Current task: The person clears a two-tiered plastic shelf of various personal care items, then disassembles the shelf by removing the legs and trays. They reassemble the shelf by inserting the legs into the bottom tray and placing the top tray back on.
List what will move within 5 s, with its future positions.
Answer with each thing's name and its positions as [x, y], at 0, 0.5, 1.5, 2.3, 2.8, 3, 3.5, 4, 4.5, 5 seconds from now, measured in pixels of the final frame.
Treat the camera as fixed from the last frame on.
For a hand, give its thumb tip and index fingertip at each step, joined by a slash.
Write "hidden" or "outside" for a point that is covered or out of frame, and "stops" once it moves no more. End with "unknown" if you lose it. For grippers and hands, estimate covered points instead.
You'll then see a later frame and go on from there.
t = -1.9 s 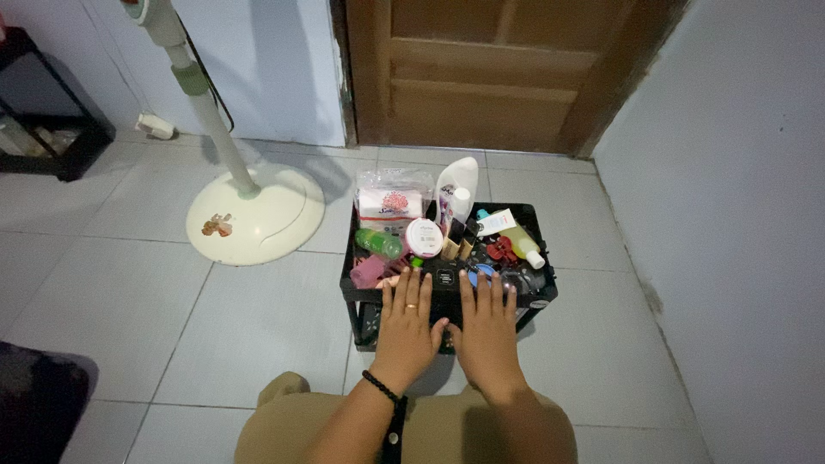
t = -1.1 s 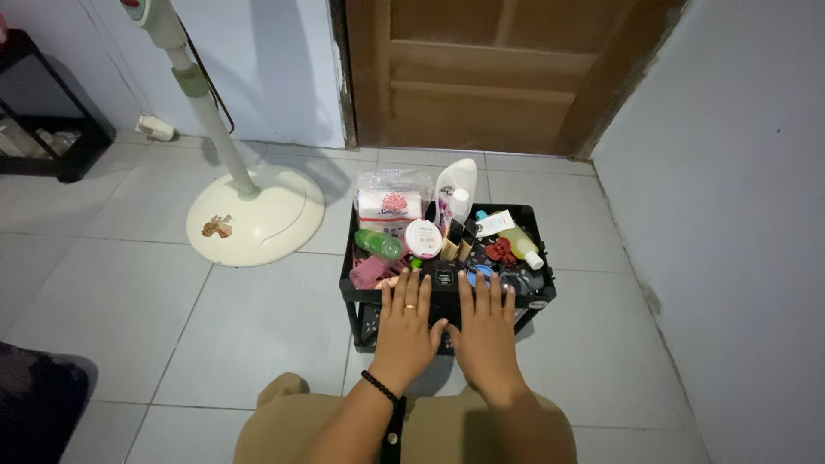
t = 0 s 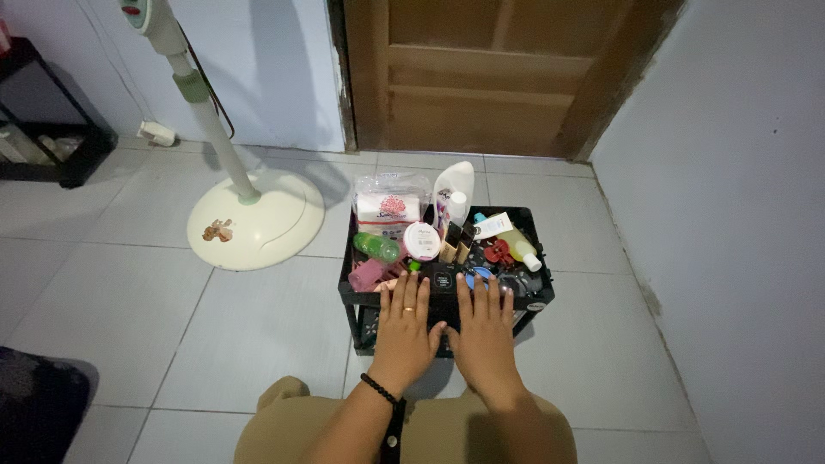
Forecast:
green spray bottle with gold cap: [376, 246] [376, 246] [376, 246] [391, 245] [355, 280] [399, 342] [417, 427] [400, 354] [410, 363] [413, 349]
beige foundation bottle with black cap: [463, 249] [463, 249] [463, 249] [458, 239] [481, 236] [489, 254] [447, 434] [447, 375] [458, 370] [454, 367]
left hand: [443, 324]/[423, 279] [444, 321]/[423, 276] [441, 323]/[425, 276] [382, 262]/[381, 232] [364, 288]/[341, 259] [402, 336]/[386, 299] [417, 403]/[416, 388] [393, 368]/[398, 342] [398, 345]/[407, 332] [400, 343]/[407, 321]
right hand: [445, 328]/[461, 274] [445, 327]/[464, 275] [451, 312]/[460, 277] [454, 238]/[472, 227] [485, 244]/[490, 221] [504, 260]/[509, 242] [451, 418]/[442, 409] [446, 364]/[444, 365] [456, 356]/[445, 344] [452, 351]/[446, 346]

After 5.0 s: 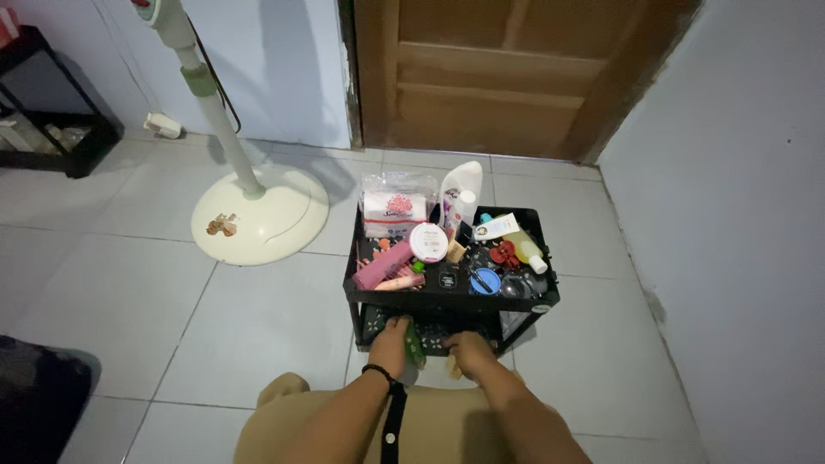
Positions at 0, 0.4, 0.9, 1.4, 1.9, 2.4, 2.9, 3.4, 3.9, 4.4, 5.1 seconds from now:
green spray bottle with gold cap: [414, 345] [430, 372] [425, 378] [417, 370] stops
beige foundation bottle with black cap: [458, 246] [458, 246] [458, 246] [457, 238] [485, 228] [462, 378] [440, 366] [439, 364] stops
round white jar: [428, 242] [428, 242] [428, 242] [427, 238] [434, 231] [414, 352] [406, 360] [398, 368] [390, 376] stops
pink spray bottle: [384, 264] [384, 264] [384, 264] [384, 264] [384, 264] [384, 264] [384, 264] [384, 264] [402, 234] [395, 228] [410, 353]
clear bottle with white cap: [460, 213] [460, 213] [460, 213] [460, 213] [460, 213] [460, 213] [460, 213] [460, 213] [456, 204] [465, 206] [440, 365]
left hand: [400, 339]/[408, 318] [413, 345]/[397, 330] [410, 369]/[392, 345] [426, 252]/[416, 236] [434, 239]/[422, 222] [415, 349]/[414, 326] [396, 382]/[407, 373] [426, 358]/[435, 351] [418, 275]/[384, 244] [401, 258]/[383, 226] [413, 377]/[411, 355]
right hand: [452, 349]/[446, 343] [452, 358]/[449, 353] [452, 311]/[450, 313] [452, 235]/[470, 226] [496, 230]/[513, 219] [458, 367]/[451, 351] [439, 356]/[436, 357] [440, 350]/[431, 349] [460, 214]/[480, 204] [461, 209]/[479, 196] [439, 378]/[431, 354]

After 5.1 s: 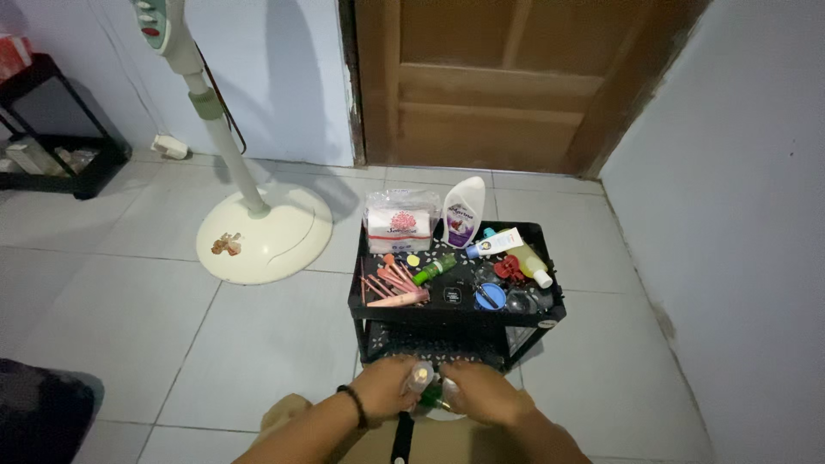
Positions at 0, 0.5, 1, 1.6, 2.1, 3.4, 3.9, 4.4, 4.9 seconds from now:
pink spray bottle: [419, 379] [443, 397] [454, 416] stops
clear bottle with white cap: [450, 391] [460, 403] [523, 419] stops
white lotion bottle with purple label: [462, 214] [462, 214] [462, 214] [463, 218] [511, 281] [529, 382] [535, 385] [538, 384] [539, 378]
plastic pack of cotton pads: [400, 223] [400, 223] [400, 223] [402, 222] [409, 217] [382, 383] [390, 373] stops
left hand: [422, 402]/[420, 378] [438, 421]/[431, 395] [459, 390]/[454, 381] [392, 234]/[373, 180] [386, 229]/[382, 220] [365, 372]/[372, 357] [429, 359]/[446, 334] [442, 323]/[459, 285] [439, 323]/[451, 289]
right hand: [449, 402]/[439, 378] [471, 409]/[458, 391] [482, 216]/[486, 188] [481, 213]/[480, 181] [548, 296]/[566, 264] [537, 394]/[542, 373] [548, 387]/[553, 368] [551, 385]/[545, 363] [544, 385]/[544, 354]

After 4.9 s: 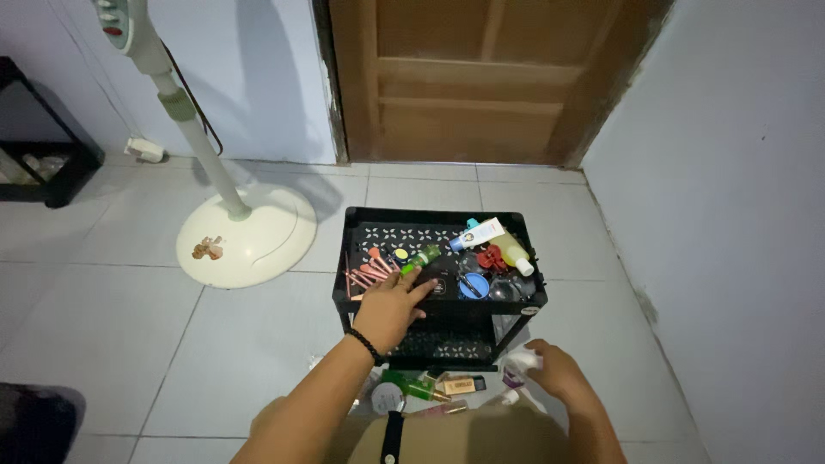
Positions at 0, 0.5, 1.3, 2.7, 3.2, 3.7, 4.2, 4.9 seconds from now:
white lotion bottle with purple label: [520, 365] [530, 336] stops
yellow bottle with white cap: [513, 253] [508, 239] [502, 220] [537, 374] [533, 390] [542, 378] stops
pink mascara tube: hidden hidden hidden [422, 289] [440, 332] [468, 346] [483, 371] [487, 380]
bunch of pink makeup brushes: [376, 267] [376, 267] [376, 267] [376, 267] [376, 267] [376, 267] [404, 285] [404, 281]
left hand: [423, 316]/[433, 282] [423, 320]/[432, 284] [423, 320]/[427, 277] [419, 298]/[422, 284] [433, 328]/[432, 298] [463, 334]/[462, 308] [387, 294]/[401, 269] [388, 286]/[398, 271]
right hand: [528, 372]/[528, 342] [484, 243]/[490, 219] [501, 230]/[504, 201] [535, 388]/[545, 363] [541, 371]/[546, 359] [472, 364]/[464, 351] [487, 380]/[504, 383] [482, 380]/[499, 379]

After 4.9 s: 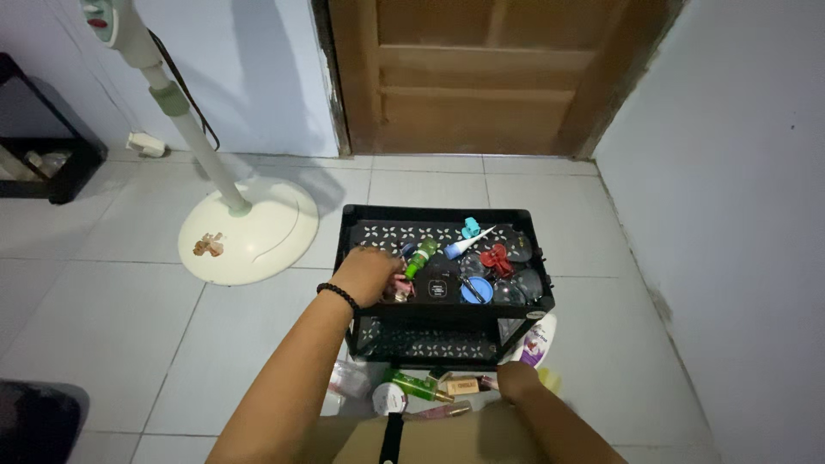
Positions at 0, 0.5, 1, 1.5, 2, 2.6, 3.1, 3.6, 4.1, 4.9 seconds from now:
bunch of pink makeup brushes: [401, 282] [403, 266] [392, 261] [420, 321] [420, 325] [426, 334] [428, 346] [468, 394] [472, 406] [475, 407]
pair of thin pink makeup brushes: [356, 291] [356, 291] [356, 291] [356, 291] [356, 291] [356, 291] [356, 291] hidden hidden [393, 251]
left hand: [385, 287]/[396, 271] [397, 270]/[401, 268] [396, 255]/[400, 247] [427, 304]/[432, 298] [438, 322]/[442, 312] [426, 316]/[438, 311] [428, 316]/[447, 299] [367, 287]/[376, 279] [365, 280]/[374, 275] [362, 274]/[371, 263]
right hand: [485, 381]/[503, 381] [496, 389]/[508, 386] [494, 394]/[495, 384] [470, 324]/[464, 315] [447, 332]/[442, 323] [470, 325]/[455, 330] [437, 347]/[438, 326] [485, 395]/[485, 390] [492, 403]/[504, 394] [481, 389]/[491, 401]

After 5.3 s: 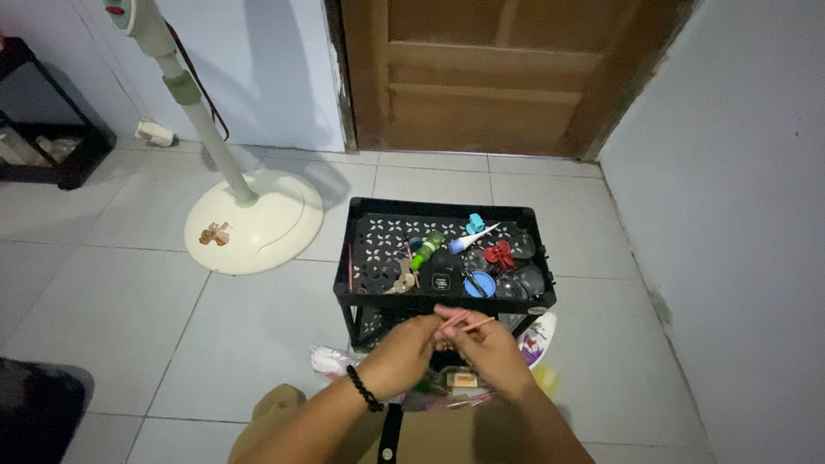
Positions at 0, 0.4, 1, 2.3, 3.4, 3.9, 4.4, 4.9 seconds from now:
pair of thin pink makeup brushes: [464, 322] [484, 353] [494, 390] [496, 387] [496, 387] hidden hidden hidden
single thin pink makeup brush: [415, 276] hidden hidden [401, 277] [399, 289] [406, 254] [459, 287] [459, 299]
left hand: [436, 336]/[441, 331] [422, 280]/[424, 277] [395, 275]/[417, 257] [388, 274]/[391, 270] [386, 296]/[389, 283] [381, 260]/[387, 252] [384, 273]/[379, 258] [385, 262]/[372, 258]
right hand: [451, 327]/[439, 322] [484, 352]/[477, 351] [505, 385]/[507, 384] [498, 379]/[505, 373] [516, 353]/[521, 342] [479, 326]/[468, 319] [465, 283]/[452, 281] [462, 290]/[450, 292]

